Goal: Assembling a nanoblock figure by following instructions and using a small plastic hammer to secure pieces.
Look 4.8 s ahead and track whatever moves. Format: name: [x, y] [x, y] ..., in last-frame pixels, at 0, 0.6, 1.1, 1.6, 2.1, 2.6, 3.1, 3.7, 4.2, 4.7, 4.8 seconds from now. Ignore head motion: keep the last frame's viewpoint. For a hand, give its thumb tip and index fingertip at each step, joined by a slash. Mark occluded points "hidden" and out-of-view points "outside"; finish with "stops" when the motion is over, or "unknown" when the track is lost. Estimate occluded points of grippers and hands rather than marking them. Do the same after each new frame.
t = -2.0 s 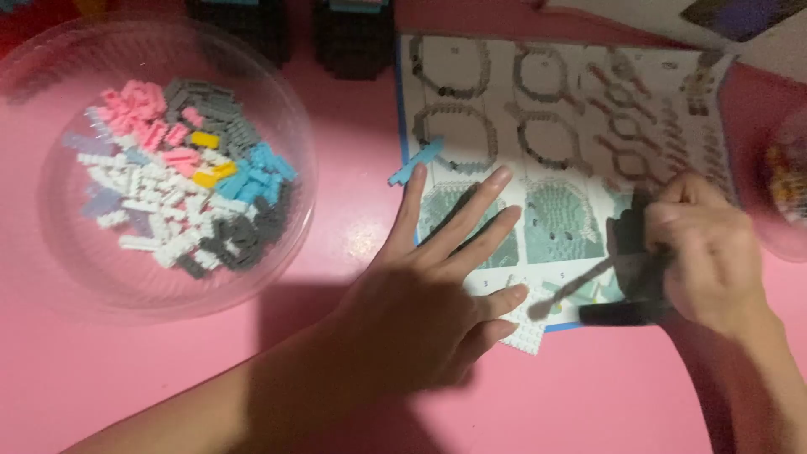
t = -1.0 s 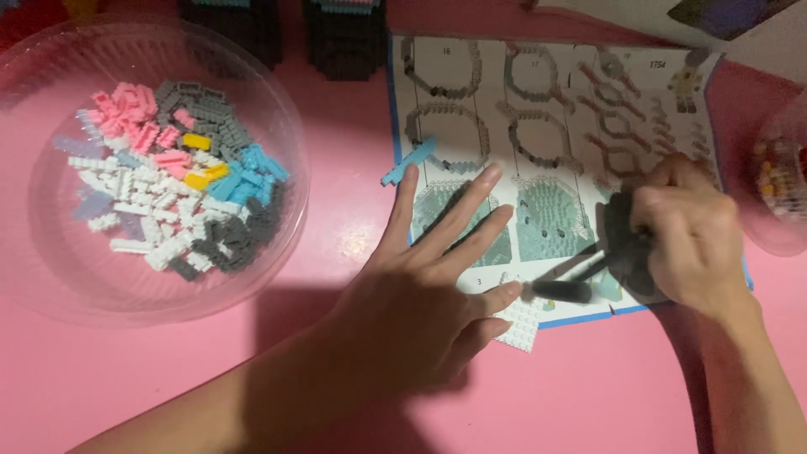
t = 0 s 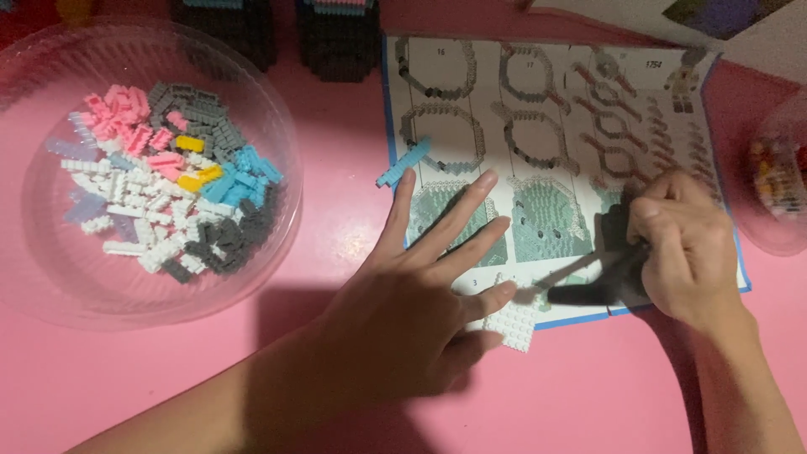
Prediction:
small black plastic hammer: [612, 277] [593, 270] [603, 173] [581, 176] stops
white nanoblock plate assembly: [511, 323] [511, 323] [566, 375] [576, 299] [559, 320] [549, 296] [542, 259] [548, 221] [547, 226] [540, 253] [541, 255]
left hand: [485, 338]/[509, 301] [494, 355]/[506, 293] [536, 412]/[582, 396] [538, 330]/[576, 278] [516, 322]/[544, 283] [529, 299]/[479, 314] [495, 253]/[506, 251] [466, 227]/[469, 231] [444, 315]/[420, 312] [465, 289]/[419, 311] [465, 272]/[424, 304]
right hand: [652, 203]/[643, 253] [659, 216]/[656, 255] [661, 186]/[662, 217] [544, 303]/[543, 292] [588, 300]/[543, 284] [523, 313]/[548, 262] [520, 294]/[577, 222] [536, 255]/[567, 194] [536, 261]/[562, 199] [528, 292]/[554, 218] [528, 296]/[557, 217]

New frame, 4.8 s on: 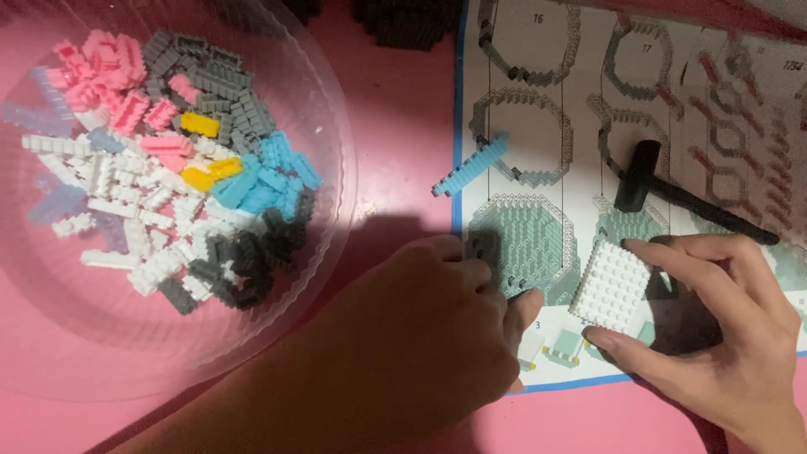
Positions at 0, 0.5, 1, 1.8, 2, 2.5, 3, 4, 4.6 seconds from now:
left hand: [532, 313]/[474, 342] [510, 347]/[483, 335] [512, 333]/[488, 330] [499, 334]/[484, 318] [497, 338]/[500, 308] [499, 334]/[494, 316] [498, 392]/[474, 378] [489, 353]/[501, 295] [484, 349]/[470, 347]
right hand: [587, 331]/[641, 244] [591, 337]/[634, 247] [591, 341]/[632, 248] [590, 341]/[634, 250] [591, 341]/[635, 251] [591, 344]/[634, 249] [588, 343]/[630, 252] [593, 352]/[632, 253] [604, 365]/[651, 263]

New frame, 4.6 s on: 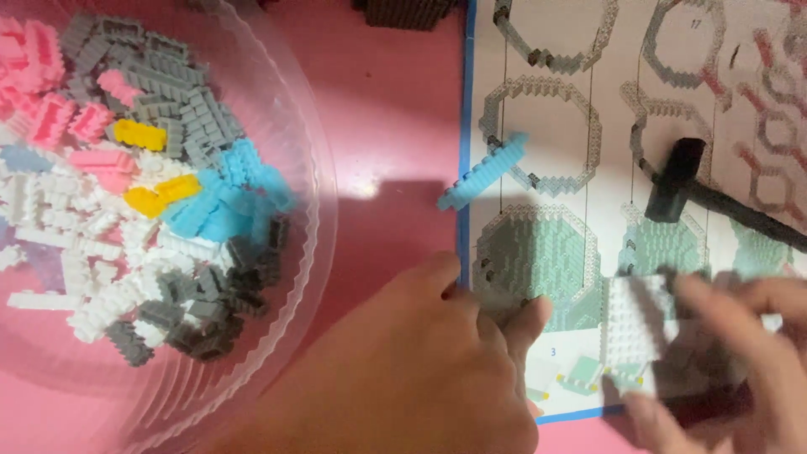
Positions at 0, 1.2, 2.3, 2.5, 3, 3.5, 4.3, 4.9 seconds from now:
left hand: [498, 375]/[483, 369] [518, 418]/[509, 335] [510, 398]/[512, 333] [507, 379]/[506, 340] [508, 391]/[516, 328] [504, 372]/[501, 340] [508, 386]/[521, 323] [496, 348]/[502, 333]
right hand: [632, 391]/[692, 279] [565, 414]/[539, 356] [579, 400]/[544, 358] [576, 400]/[546, 359] [564, 408]/[539, 362] [566, 408]/[538, 361] [581, 381]/[542, 355] [605, 394]/[538, 368]

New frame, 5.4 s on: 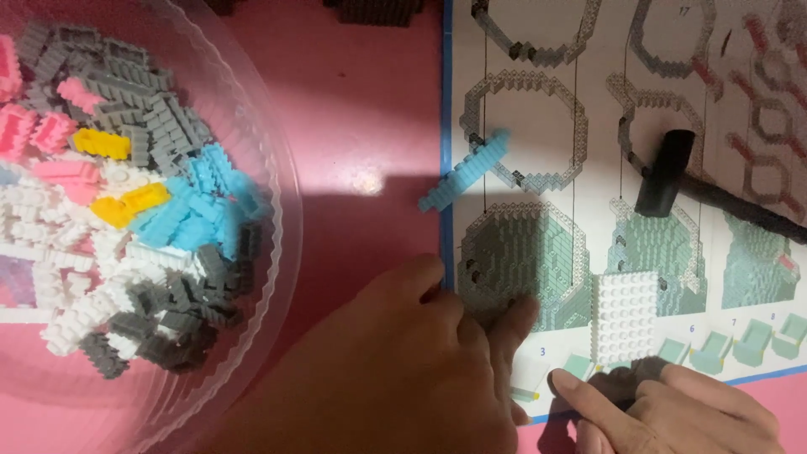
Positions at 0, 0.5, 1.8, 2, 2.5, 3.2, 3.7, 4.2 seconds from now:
left hand: [482, 361]/[502, 328] [505, 391]/[474, 353] [494, 419]/[518, 314] [556, 427]/[535, 316] [251, 348]/[254, 262] outside outside outside
right hand: [593, 420]/[566, 366] [530, 404]/outside [554, 432]/[553, 430] outside/[556, 451] outside outside outside outside

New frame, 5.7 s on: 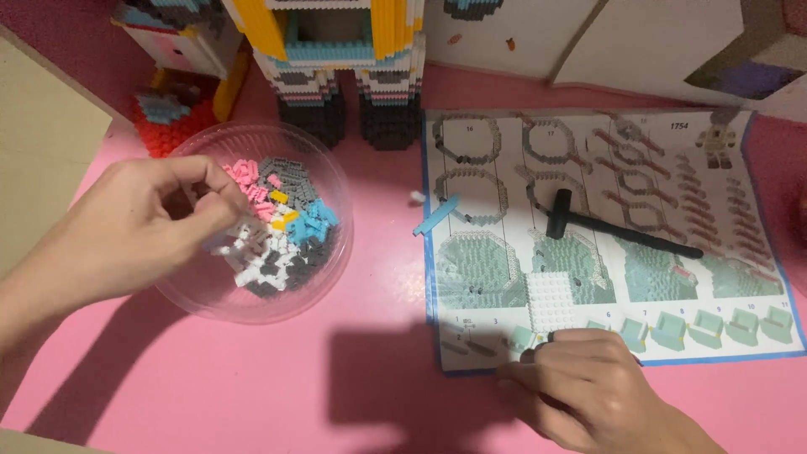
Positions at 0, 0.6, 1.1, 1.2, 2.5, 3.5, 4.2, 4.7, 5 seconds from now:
small white nanoblock brick: [416, 198] [407, 183] hidden hidden hidden hidden hidden hidden hidden
handful of white nanoblock bricks: hidden hidden hidden hidden [472, 274] [222, 423] hidden hidden hidden
small white nanoblock brick: hidden hidden hidden hidden hidden hidden [425, 221] [584, 240] [575, 241]
small white nanoblock brick: hidden hidden hidden hidden [209, 252] [209, 252] [222, 251] [329, 237] [389, 230]
left hand: [224, 207]/[244, 230] [181, 154]/[184, 180] [186, 270]/[160, 278] [218, 270]/[225, 271] [472, 241]/[492, 233] [223, 359]/[223, 434] [183, 268]/[152, 289] [176, 235]/[151, 251] [254, 244]/[233, 254]
right hand: [503, 383]/[503, 374] [440, 267]/[451, 252] [398, 191]/[395, 188] [400, 188]/[397, 190] [470, 312]/[466, 281] [248, 217]/[250, 223] [428, 229]/[421, 212] [591, 249]/[587, 239] [586, 247]/[583, 236]

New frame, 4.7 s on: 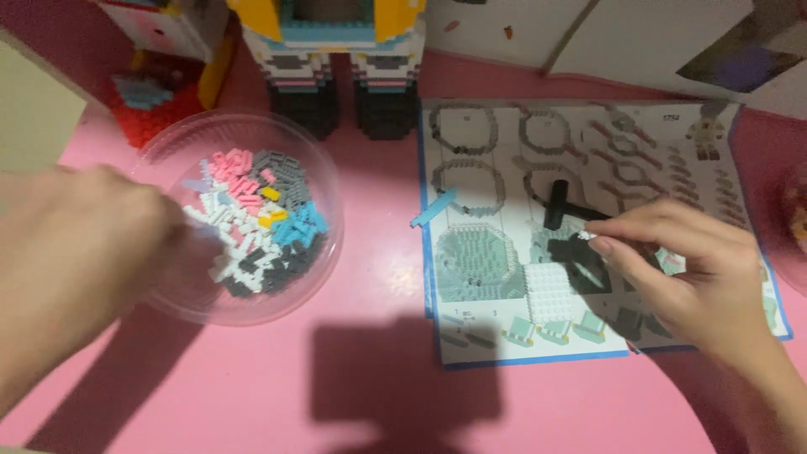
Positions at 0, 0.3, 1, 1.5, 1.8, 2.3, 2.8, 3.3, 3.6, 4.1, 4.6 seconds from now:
white nanoblock plate assembly: [550, 293] [550, 293] [575, 274] [578, 242] stops
small white nanoblock brick: [326, 234] [388, 226] hidden hidden hidden hidden hidden hidden hidden hidden hidden
left hand: [160, 233]/[134, 250] [248, 242]/[225, 252] [518, 190]/[545, 227] [510, 201]/[569, 219] [500, 291]/[501, 269] [493, 281]/[491, 278] [501, 268]/[494, 270] [500, 266]/[494, 276] [503, 266]/[498, 277] [493, 301]/[481, 298] [507, 322]/[492, 315]
right hand: [594, 243]/[589, 233] [587, 241]/[584, 230] [556, 304]/[568, 241] [536, 298]/[537, 272] [525, 296]/[522, 274] [532, 285]/[535, 276] [504, 337]/[497, 326] [521, 297]/[513, 275] [520, 297]/[521, 278] [542, 288]/[534, 270] [528, 340]/[522, 287]

